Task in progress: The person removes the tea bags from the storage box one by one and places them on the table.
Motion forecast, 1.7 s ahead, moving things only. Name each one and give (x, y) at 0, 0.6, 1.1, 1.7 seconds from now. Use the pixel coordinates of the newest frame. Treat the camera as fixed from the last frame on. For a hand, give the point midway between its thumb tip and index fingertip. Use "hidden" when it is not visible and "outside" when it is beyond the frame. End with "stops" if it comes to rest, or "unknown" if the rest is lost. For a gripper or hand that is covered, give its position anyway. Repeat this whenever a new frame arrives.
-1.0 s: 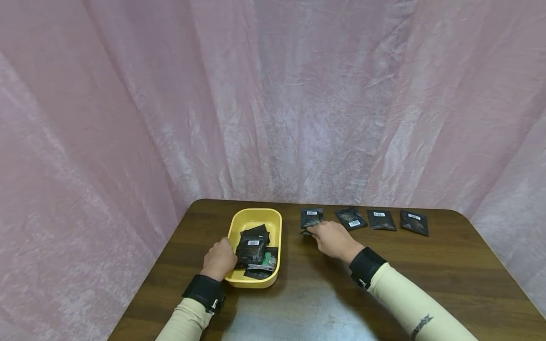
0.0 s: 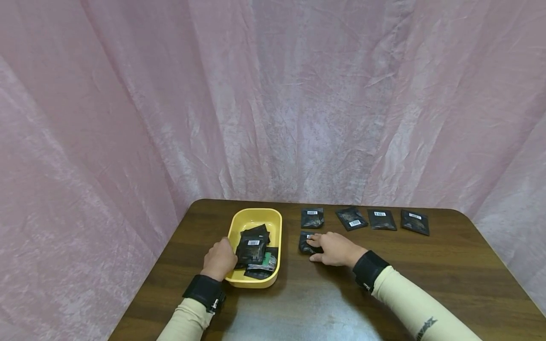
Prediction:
right hand: (307, 249) (307, 248) (307, 248) (286, 233)

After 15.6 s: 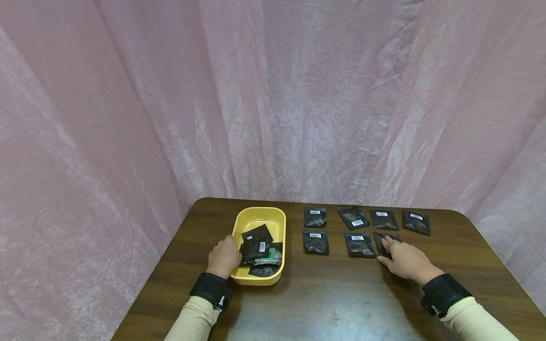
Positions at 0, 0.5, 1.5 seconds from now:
right hand: (377, 250) (377, 250) (345, 228)

